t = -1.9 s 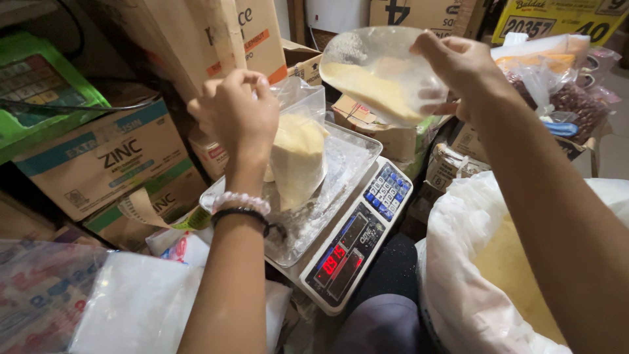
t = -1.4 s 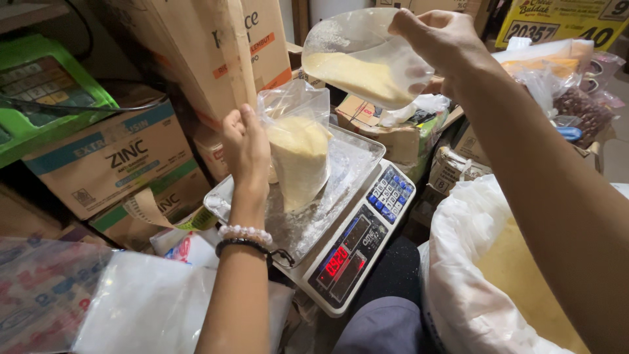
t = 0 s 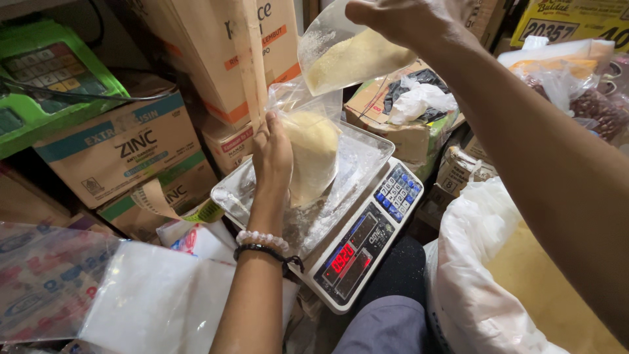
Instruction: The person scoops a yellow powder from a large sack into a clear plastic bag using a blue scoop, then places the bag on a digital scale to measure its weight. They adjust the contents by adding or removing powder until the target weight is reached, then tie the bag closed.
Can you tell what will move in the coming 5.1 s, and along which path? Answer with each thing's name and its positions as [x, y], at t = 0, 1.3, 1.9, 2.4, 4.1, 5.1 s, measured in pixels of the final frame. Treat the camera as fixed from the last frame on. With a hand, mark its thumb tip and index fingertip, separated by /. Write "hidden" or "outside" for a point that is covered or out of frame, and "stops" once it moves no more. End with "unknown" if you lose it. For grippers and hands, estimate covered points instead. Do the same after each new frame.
left hand: [268, 112]/[272, 117] [270, 110]/[281, 121] [271, 110]/[279, 122] [270, 111]/[283, 122] stops

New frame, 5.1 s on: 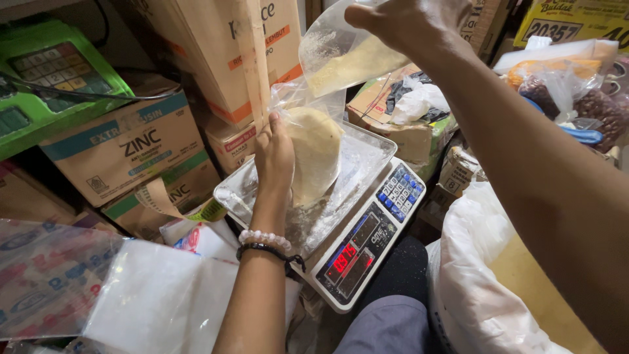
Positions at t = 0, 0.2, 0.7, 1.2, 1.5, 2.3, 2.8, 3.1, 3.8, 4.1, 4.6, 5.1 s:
translucent plastic scoop: [348, 51] [348, 50] [355, 52] [361, 59] [363, 58] [345, 54] [343, 56] [345, 60] [367, 59] [368, 65] [363, 67] [347, 72]
right hand: [353, 22]/outside [353, 20]/[386, 2] [368, 22]/[394, 4] [379, 29]/[395, 11] [379, 30]/[396, 10] [348, 25]/outside [344, 28]/outside [347, 31]/outside [387, 28]/[408, 23] [393, 30]/[408, 34] [385, 41]/[405, 26] [356, 46]/[380, 14]

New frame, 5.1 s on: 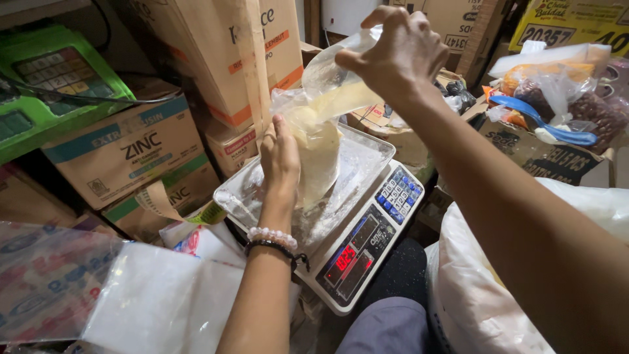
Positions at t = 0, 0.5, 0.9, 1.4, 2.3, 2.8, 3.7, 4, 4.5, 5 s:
translucent plastic scoop: [339, 81] [313, 100] [319, 103] [343, 93] [357, 87] [359, 86] [333, 64] [328, 70] [328, 75] [341, 80]
left hand: [274, 117]/[277, 126] [270, 112]/[278, 118] [281, 110]/[278, 115] [274, 116]/[280, 117] [273, 121]/[264, 124] [274, 121]/[261, 126] [278, 126]/[269, 132] stops
right hand: [347, 56]/[369, 26] [311, 89]/[336, 46] [327, 78]/[347, 57] [367, 67]/[384, 72] [390, 55]/[390, 72] [394, 53]/[394, 67] [345, 38]/[391, 18] [337, 43]/[382, 24] [339, 48]/[376, 23] [363, 60]/[382, 44]

